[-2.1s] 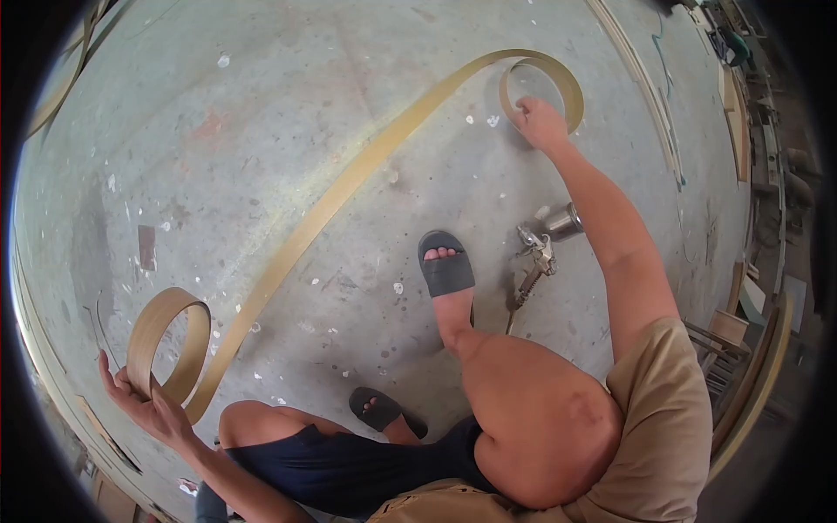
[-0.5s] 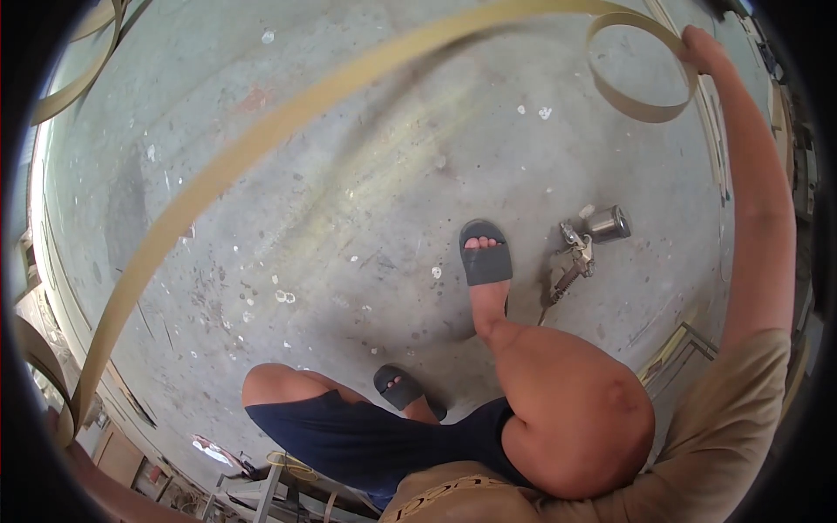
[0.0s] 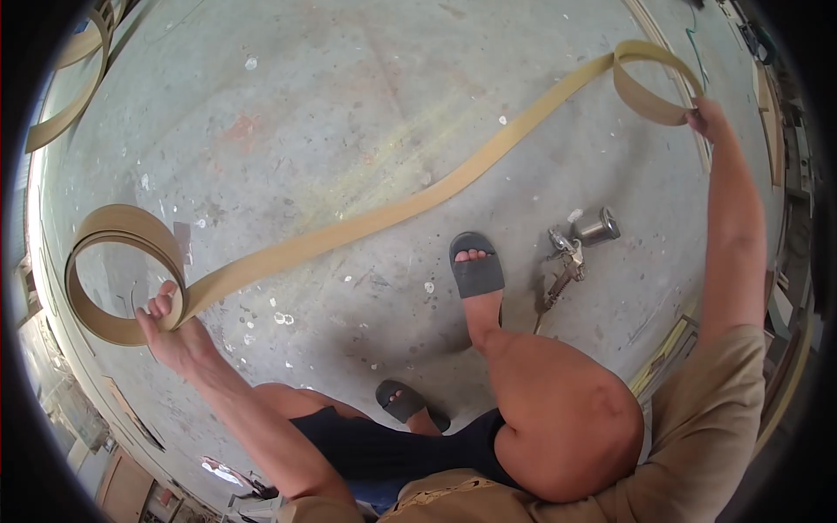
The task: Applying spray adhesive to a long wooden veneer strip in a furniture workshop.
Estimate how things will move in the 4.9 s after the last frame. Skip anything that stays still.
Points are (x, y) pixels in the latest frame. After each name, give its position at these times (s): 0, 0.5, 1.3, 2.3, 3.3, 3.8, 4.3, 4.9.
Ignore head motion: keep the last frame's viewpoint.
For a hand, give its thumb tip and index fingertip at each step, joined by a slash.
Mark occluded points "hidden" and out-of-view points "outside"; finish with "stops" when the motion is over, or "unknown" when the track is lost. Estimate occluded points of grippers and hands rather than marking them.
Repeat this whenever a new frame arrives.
long wooden veneer strip: (379, 220) (373, 156) (394, 178) (362, 214) (429, 166) (378, 184) (353, 193) (346, 191)
metal spray gun with cup: (572, 251) (572, 251) (572, 251) (572, 251) (572, 251) (572, 251) (574, 247) (612, 240)
left hand: (138, 308)/(153, 316) (124, 325)/(121, 295) (192, 298)/(191, 288) (193, 365)/(152, 346) (180, 357)/(158, 335) (161, 381)/(158, 379) (152, 367)/(149, 365) (148, 390)/(151, 389)
right hand: (693, 94)/(693, 103) (682, 94)/(678, 102) (614, 86)/(629, 88) (214, 351)/(191, 335) (242, 375)/(207, 344) (584, 289)/(600, 279) (559, 260)/(558, 254) (592, 256)/(598, 232)

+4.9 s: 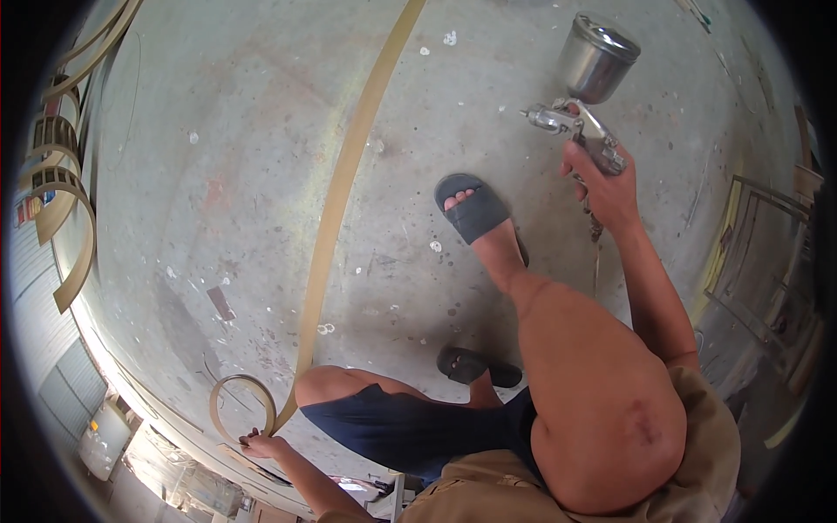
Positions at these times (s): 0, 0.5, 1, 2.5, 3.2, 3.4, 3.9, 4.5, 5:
long wooden veneer strip: (340, 190) (339, 197) (339, 199) (337, 227) (339, 212) stops
metal spray gun with cup: (578, 118) (577, 114) (545, 148) (480, 203) (550, 127) (569, 105) (603, 70) (537, 131) (582, 87)
right hand: (569, 146)/(569, 115) (574, 140)/(574, 111) (553, 177)/(550, 140) (524, 224)/(510, 180) (569, 149)/(565, 112) (582, 128)/(578, 95) (604, 93)/(602, 72) (558, 154)/(550, 114) (592, 110)/(589, 76)

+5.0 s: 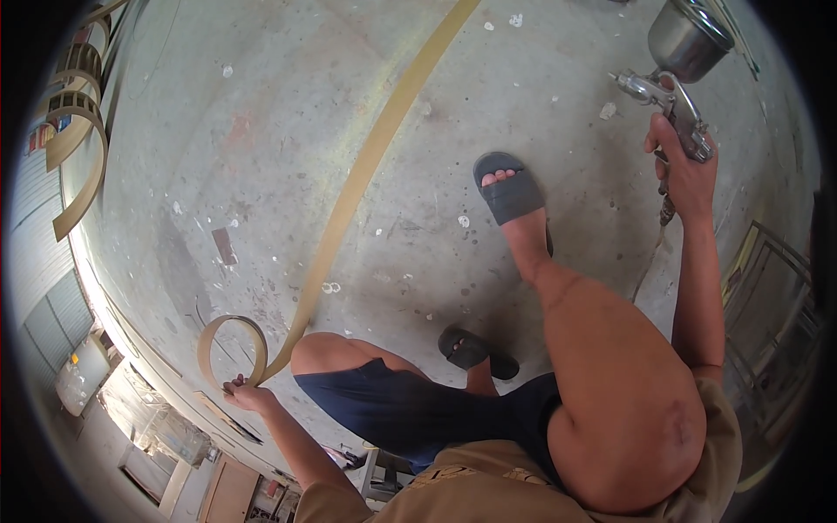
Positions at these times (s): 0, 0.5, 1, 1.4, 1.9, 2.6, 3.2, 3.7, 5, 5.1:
long wooden veneer strip: (364, 167) (365, 165) (363, 177) (356, 195) (350, 212) (359, 194) (357, 194) (358, 191) (337, 232) (336, 234)
metal spray gun with cup: (660, 92) (592, 134) (507, 180) (433, 222) (401, 248) (502, 165) (607, 99) (477, 184) (375, 261) (380, 255)
left hand: (225, 383)/(225, 381) (225, 385)/(225, 383) (227, 384)/(225, 384) (228, 387)/(229, 388) (228, 390)/(227, 389) (226, 387)/(226, 386) (225, 384)/(225, 383) (227, 386)/(225, 385) (232, 398)/(230, 397) (232, 399)/(230, 399)
right hand: (655, 117)/(655, 86) (595, 168)/(592, 128) (534, 212)/(520, 169) (481, 243)/(461, 205) (460, 257)/(434, 220) (532, 189)/(520, 146) (613, 130)/(611, 95) (514, 205)/(500, 163) (442, 260)/(410, 227) (446, 255)/(417, 219)

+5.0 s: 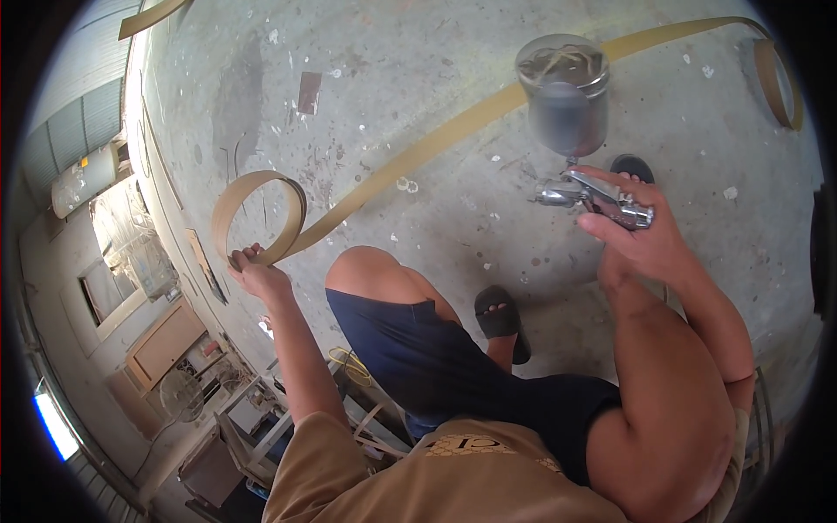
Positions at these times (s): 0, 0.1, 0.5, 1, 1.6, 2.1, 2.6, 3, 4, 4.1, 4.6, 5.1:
long wooden veneer strip: (442, 137) (440, 139) (459, 126) (473, 116) (514, 80) (532, 71) (564, 56) (566, 86) (602, 57) (519, 95) (548, 77) outside
metal spray gun with cup: (578, 187) (584, 184) (652, 170) (733, 174) (800, 186) (736, 243) (754, 229) stops
right hand: (589, 224)/(578, 175) (596, 222)/(587, 172) (651, 209)/(650, 166) (721, 202)/(725, 170) (773, 198)/(771, 194) (709, 235)/(706, 235) (693, 226)/(701, 217) (744, 96)/(754, 89) (730, 51)/(734, 55) (721, 52)/(724, 41) (687, 64)/(685, 57) unknown

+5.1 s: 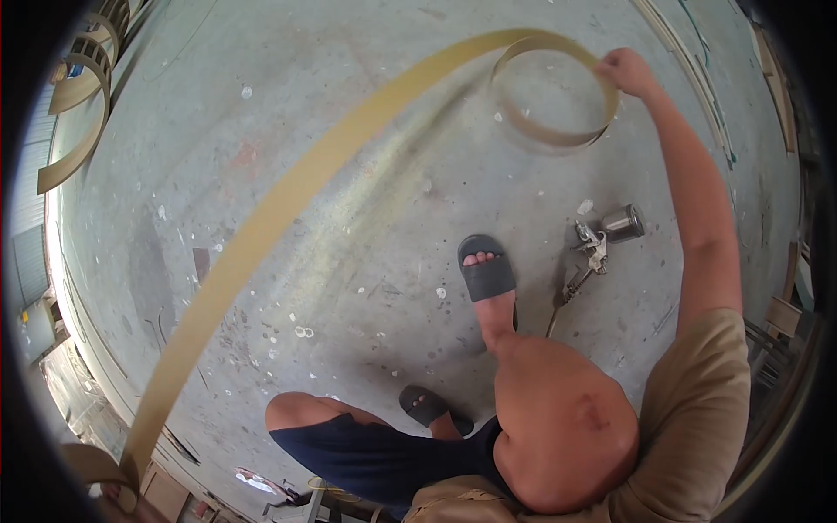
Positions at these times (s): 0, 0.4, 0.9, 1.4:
long wooden veneer strip: (307, 177) (372, 117) (441, 128) (451, 104)
right hand: (600, 68)/(608, 71) (649, 91)/(651, 99) (502, 85)/(502, 55) (369, 162)/(346, 126)

